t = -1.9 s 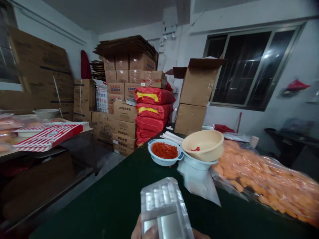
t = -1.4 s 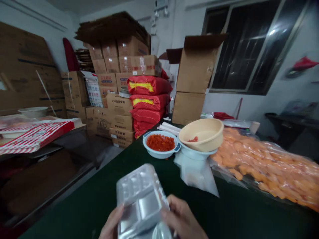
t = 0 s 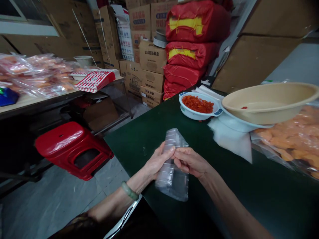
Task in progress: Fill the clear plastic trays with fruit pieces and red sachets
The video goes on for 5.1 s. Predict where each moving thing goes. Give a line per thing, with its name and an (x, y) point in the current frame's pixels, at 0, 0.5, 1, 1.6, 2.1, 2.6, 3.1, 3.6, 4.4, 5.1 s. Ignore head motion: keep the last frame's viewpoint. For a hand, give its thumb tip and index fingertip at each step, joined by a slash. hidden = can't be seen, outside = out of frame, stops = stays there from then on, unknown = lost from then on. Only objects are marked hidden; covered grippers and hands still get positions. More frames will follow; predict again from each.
stack of clear plastic trays: (172, 165) (167, 160) (138, 152) (140, 160) (144, 174) (143, 177) (82, 163) (82, 180) (184, 202) (161, 183)
clear plastic tray: hidden hidden hidden hidden hidden hidden (139, 153) (138, 142) stops
left hand: (175, 148)/(176, 145) (164, 151)/(162, 140) (135, 144)/(135, 136) (144, 145)/(139, 138) (147, 155)/(144, 147) (145, 158)/(143, 150) (72, 155)/(68, 149) (60, 165)/(65, 147) (191, 182)/(183, 161) (157, 163)/(157, 152)
right hand: (174, 151)/(174, 159) (172, 152)/(174, 156) (185, 120)/(190, 127) (178, 129)/(182, 134) (141, 170)/(148, 175) (140, 170)/(145, 176) (157, 150)/(162, 155) (162, 151)/(166, 154) (178, 193)/(185, 202) (205, 138)/(210, 140)

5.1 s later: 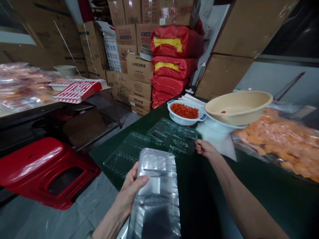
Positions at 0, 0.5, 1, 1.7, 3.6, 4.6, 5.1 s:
stack of clear plastic trays: (157, 196) (173, 198) (178, 216) (70, 190) (200, 175) outside (197, 206)
clear plastic tray: hidden hidden hidden (164, 180) (156, 168) stops
white translucent plastic bag: (218, 141) (218, 141) (218, 141) (218, 141) (214, 128) (220, 131) (220, 131)
left hand: (151, 175)/(150, 162) (166, 166)/(165, 165) (178, 186)/(170, 173) (57, 186)/(53, 169) (194, 167)/(179, 153) (232, 208)/(211, 184) (192, 177)/(182, 160)
right hand: (195, 143)/(199, 144) (171, 185)/(180, 190) (170, 205)/(178, 215) (180, 184)/(186, 188) (212, 133)/(213, 127) (216, 225)/outside (234, 168)/(241, 174)

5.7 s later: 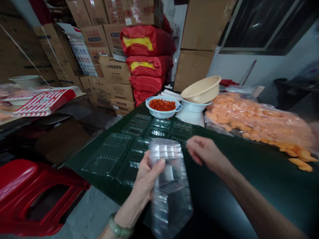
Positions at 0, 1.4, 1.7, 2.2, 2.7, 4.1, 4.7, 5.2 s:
stack of clear plastic trays: (169, 186) (156, 168) (123, 155) (178, 187) (207, 199) (176, 173) (212, 201) (183, 159)
clear plastic tray: hidden (216, 174) (184, 186) (186, 185) (190, 184) stops
left hand: (166, 159)/(161, 151) (155, 149)/(146, 140) (109, 136)/(111, 132) (175, 161)/(167, 147) (208, 165)/(199, 157) (166, 140)/(163, 139) (212, 163)/(200, 154) (181, 136)/(172, 132)
right hand: (184, 142)/(190, 150) (228, 178)/(237, 192) (201, 179)/(209, 187) (202, 173)/(205, 176) (204, 185)/(209, 193) (220, 140)/(224, 142) (205, 182)/(210, 183) (277, 188)/(284, 207)

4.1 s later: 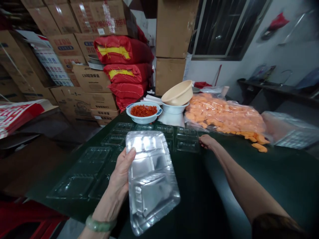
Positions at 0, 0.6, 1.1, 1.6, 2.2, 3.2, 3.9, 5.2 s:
stack of clear plastic trays: (151, 179) (182, 200) (157, 164) (164, 167) (211, 202) (178, 168) (220, 201) (210, 177)
clear plastic tray: hidden hidden (215, 170) (194, 184) hidden (172, 189) stops
left hand: (138, 148)/(138, 146) (178, 163)/(173, 156) (152, 142)/(147, 138) (151, 137)/(153, 135) (211, 165)/(203, 158) (173, 138)/(168, 137) (226, 165)/(209, 158) (220, 155)/(203, 143)
right hand: (199, 138)/(201, 139) (174, 183)/(182, 182) (229, 175)/(238, 190) (202, 174)/(210, 179) (209, 195)/(217, 203) (222, 141)/(225, 142) (217, 190)/(223, 195) (243, 180)/(248, 185)

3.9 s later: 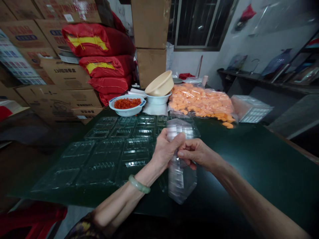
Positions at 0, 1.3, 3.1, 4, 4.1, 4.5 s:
stack of clear plastic trays: (181, 161) (174, 145) (187, 133) (216, 143) (205, 134) (195, 137)
clear plastic tray: hidden hidden hidden (242, 156) (264, 153) (235, 166)
left hand: (183, 133)/(176, 133) (179, 127)/(171, 121) (190, 110)/(184, 112) (222, 120)/(211, 115) (207, 111)/(200, 109) (192, 109)/(192, 113)
right hand: (178, 153)/(185, 158) (202, 146)/(206, 149) (223, 118)/(223, 121) (242, 142)/(245, 150) (276, 146)/(274, 154) (244, 160)/(251, 164)

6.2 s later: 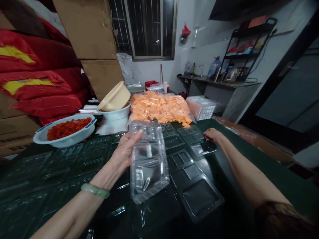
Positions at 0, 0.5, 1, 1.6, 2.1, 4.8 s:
stack of clear plastic trays: (149, 161) (173, 183) (171, 189) (157, 157) (169, 166) hidden
clear plastic tray: (196, 140) (209, 163) (209, 163) (209, 163) (209, 163) hidden
clear plastic tray: hidden hidden hidden (258, 198) (232, 183) hidden
left hand: (145, 132)/(144, 133) (175, 144)/(169, 141) (190, 159)/(175, 146) (149, 127)/(149, 127) (162, 133)/(160, 136) (84, 131)/(84, 126)
right hand: (203, 135)/(206, 135) (161, 174)/(174, 173) (173, 182)/(180, 192) (279, 186)/(289, 193) (241, 170)/(238, 169) unknown

